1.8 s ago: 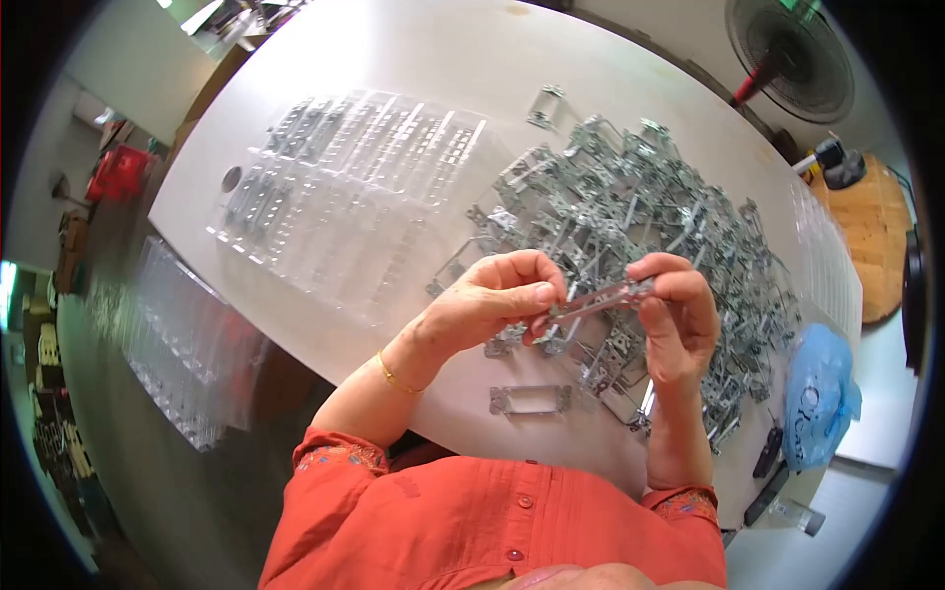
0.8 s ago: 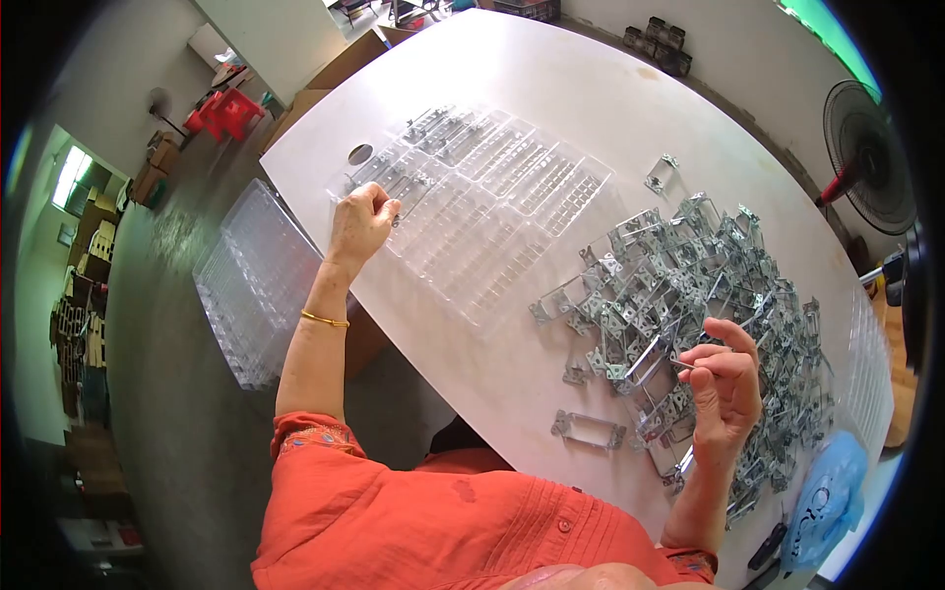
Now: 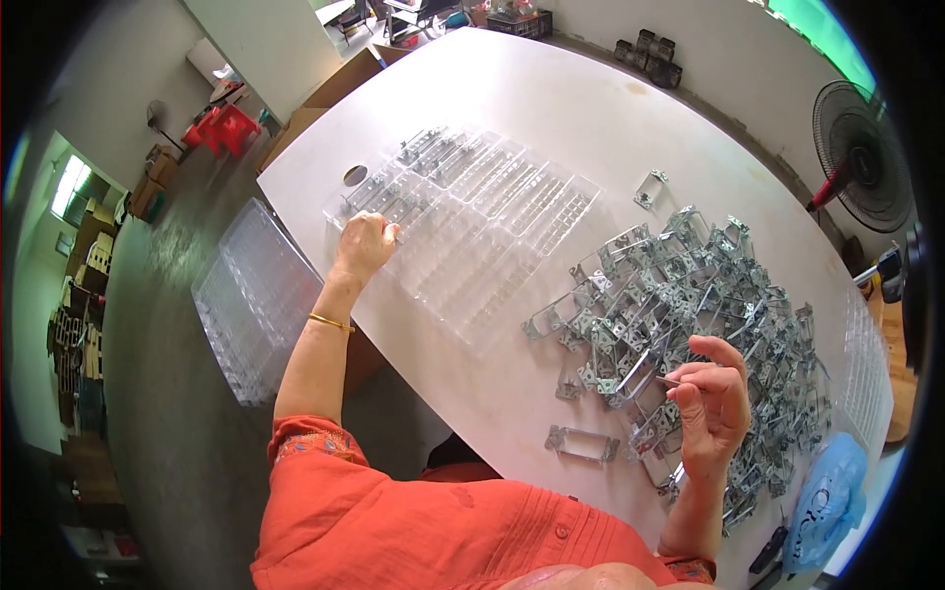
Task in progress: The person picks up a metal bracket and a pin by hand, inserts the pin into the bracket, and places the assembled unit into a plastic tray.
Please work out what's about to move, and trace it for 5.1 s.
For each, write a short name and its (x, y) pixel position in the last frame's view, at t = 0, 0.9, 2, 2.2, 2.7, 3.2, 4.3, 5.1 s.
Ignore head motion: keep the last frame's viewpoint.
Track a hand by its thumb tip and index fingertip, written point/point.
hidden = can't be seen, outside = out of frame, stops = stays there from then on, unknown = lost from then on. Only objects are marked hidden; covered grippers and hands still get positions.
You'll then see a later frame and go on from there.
thin metal pin: (667, 382) (622, 417) (566, 486) (525, 496) (520, 501) (514, 506) hidden hidden
left hand: (396, 229)/(388, 233) (614, 434)/(613, 431) (558, 487)/(553, 489) (517, 499)/(512, 497) (505, 515)/(517, 516) (460, 478)/(456, 464) (406, 490)/(409, 487) (550, 342)/(549, 325)
right hand: (684, 386)/(690, 378) (630, 442)/(642, 436) unknown

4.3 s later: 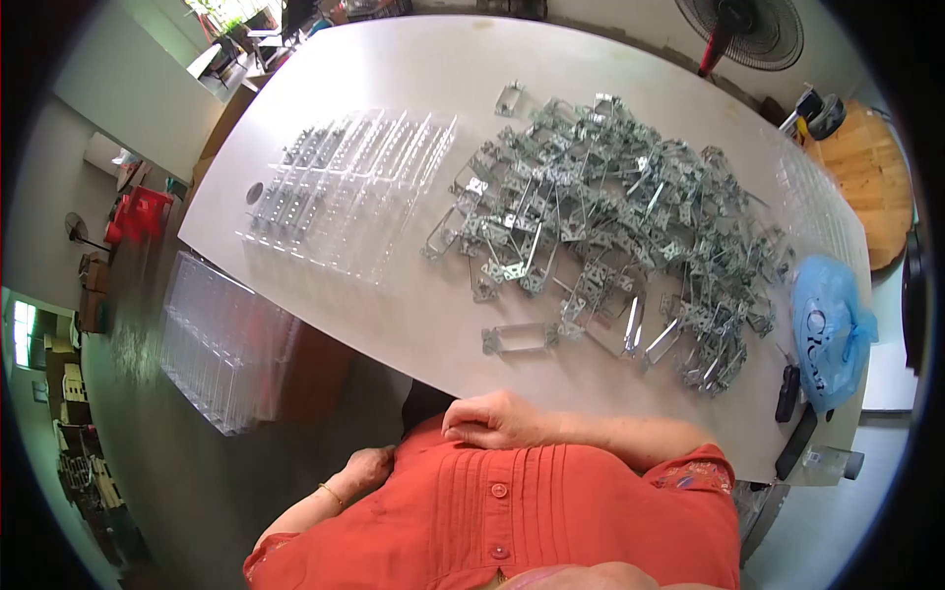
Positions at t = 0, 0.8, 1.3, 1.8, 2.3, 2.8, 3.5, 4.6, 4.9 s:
thin metal pin: hidden hidden hidden (527, 326) (604, 222) (597, 233) (578, 215) (555, 220) (562, 225)
rectangular metal bracket: (442, 235) (445, 223) (457, 216) (485, 250) (522, 254) (560, 258) (524, 249) (533, 246) (536, 244)
left hand: (398, 460)/(400, 457) (448, 256)/(440, 240) (459, 253)/(454, 249) (489, 261)/(481, 246) (546, 288)/(545, 245) (558, 289)/(551, 240) (521, 235)/(525, 257) (532, 261)/(535, 270) (537, 271)/(531, 257)
right hand: (456, 436)/(455, 432) (486, 391)/(482, 397) (486, 388)/(482, 395) (522, 340)/(515, 341) (604, 227)/(601, 219) (602, 236)/(603, 224) (585, 218)/(590, 202) (564, 232)/(569, 220) (568, 230)/(564, 218)

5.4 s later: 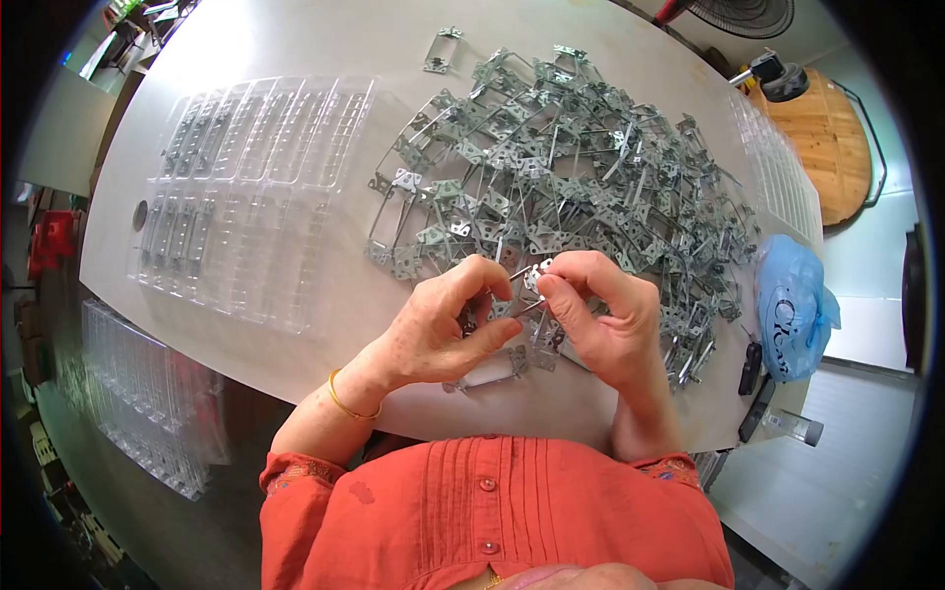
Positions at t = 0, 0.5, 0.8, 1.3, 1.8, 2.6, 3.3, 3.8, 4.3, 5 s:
thin metal pin: (575, 259) (606, 262) (579, 266) (552, 261) (544, 287) (542, 280) (543, 294) (530, 259) (560, 249) (557, 248)
rectangular metal bracket: (509, 295) (507, 304) (498, 292) (502, 298) (491, 313) (490, 292) (506, 299) (456, 266) (510, 277) (497, 282)
left hand: (514, 331)/(507, 295) (508, 325)/(515, 283) (475, 289)/(498, 269) (477, 300)/(500, 281) (458, 300)/(488, 290) (454, 293)/(482, 273) (491, 348)/(514, 264) (469, 326)/(487, 228) (483, 334)/(504, 227) (473, 272)/(496, 276)
right hand: (547, 284)/(551, 277) (605, 265)/(617, 254) (581, 273)/(595, 259) (558, 275)/(570, 266) (545, 300)/(560, 282) (555, 293)/(559, 282) (557, 310)/(566, 314) (533, 272)/(535, 266) (558, 264)/(574, 250) (573, 264)/(577, 259)

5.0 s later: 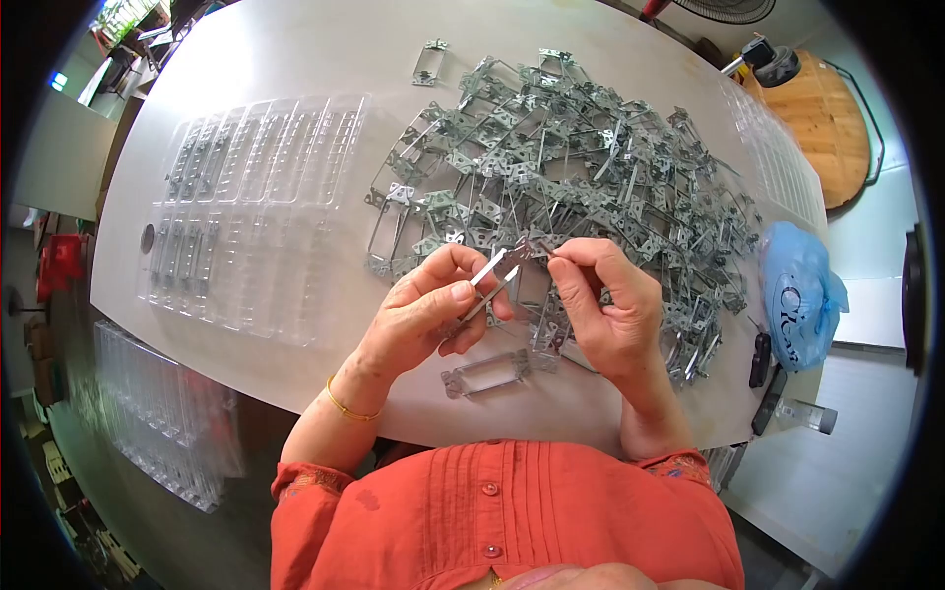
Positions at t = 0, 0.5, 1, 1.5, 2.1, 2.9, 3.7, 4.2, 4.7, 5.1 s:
thin metal pin: (545, 251) (538, 260) (540, 264) (544, 270) (548, 270) (553, 270) (533, 305) (540, 263) (532, 292) (537, 287)
rectangular metal bracket: (487, 288) (495, 283) (497, 286) (508, 293) (522, 356) (481, 291) (485, 336) (479, 307) (503, 310) (501, 293)
left hand: (462, 279)/(487, 282) (482, 299)/(501, 256) (489, 304)/(499, 251) (503, 323)/(510, 262) (517, 382)/(541, 322) (449, 286)/(505, 260) (432, 346)/(504, 298) (439, 325)/(498, 264) (489, 348)/(512, 276) (496, 354)/(503, 270)
right hand: (562, 266)/(565, 260) (551, 275)/(559, 274) (553, 280)/(561, 279) (550, 284)/(558, 270) (559, 286)/(565, 297) (554, 282)/(562, 267) (538, 306)/(544, 298) (550, 279)/(552, 263) (544, 307)/(549, 301) (557, 303)/(558, 297)

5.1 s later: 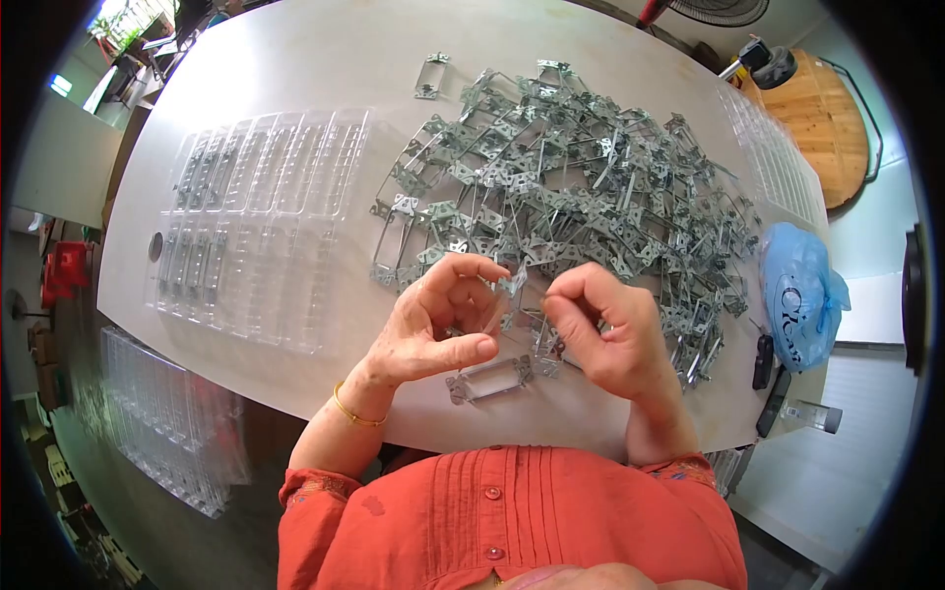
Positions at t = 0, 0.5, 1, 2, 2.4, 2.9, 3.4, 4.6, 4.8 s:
thin metal pin: (537, 292) (525, 287) (569, 250) (562, 276) (429, 443) (423, 445) (423, 438) hidden hidden
rectangular metal bracket: (502, 298) (505, 307) (498, 297) (466, 303) (204, 182) (218, 167) (224, 167) (244, 167) (244, 167)
rectangular metal bracket: (431, 77) (431, 77) (431, 77) (431, 77) (431, 77) (431, 77) (431, 77) (427, 79) (431, 57)
left hand: (498, 357)/(504, 276) (515, 350)/(514, 274) (497, 314)/(502, 287) (460, 300)/(460, 291) (213, 208)/(216, 210) (216, 183)/(217, 186) (222, 186)/(224, 188) (422, 88)/(424, 89) (421, 72)/(430, 69)
right hand: (557, 307)/(558, 302) (533, 304)/(536, 287) (577, 262)/(575, 252) (569, 290)/(564, 274) (442, 441)/(439, 435) (439, 445)/(432, 438) (437, 440)/(433, 432) (448, 430)/(438, 429) (444, 437)/(435, 435)

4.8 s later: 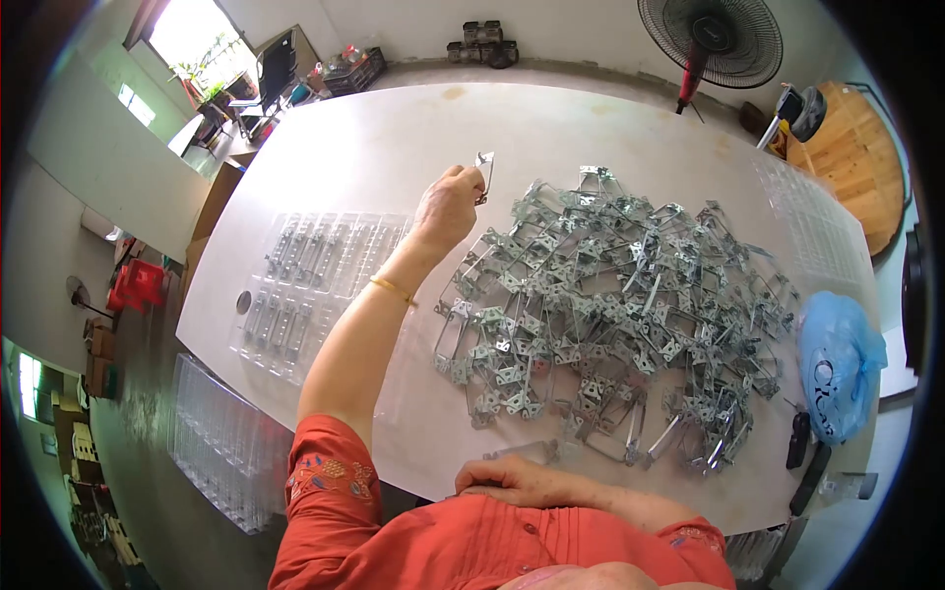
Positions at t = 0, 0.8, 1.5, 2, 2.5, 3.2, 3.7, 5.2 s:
thin metal pin: hidden (628, 358) (583, 370) (572, 364) (574, 371) (576, 380) (602, 368) (573, 376)
rectangular metal bracket: (483, 177) (563, 386) (545, 393) (532, 380) (547, 379) (543, 412) (524, 380) (540, 398)
left hand: (475, 191)/(482, 188) (515, 392)/(525, 391) (521, 378)/(528, 405) (513, 376)/(525, 392) (530, 395)/(533, 407) (540, 427)/(540, 423) (504, 373)/(505, 394) (528, 420)/(526, 419)
right hand: (470, 495)/(464, 493) (625, 377)/(629, 366) (589, 381)/(596, 370) (583, 376)/(586, 372) (579, 380)/(585, 365) (578, 386)/(590, 392) (604, 376)/(608, 367) (588, 390)/(575, 371)

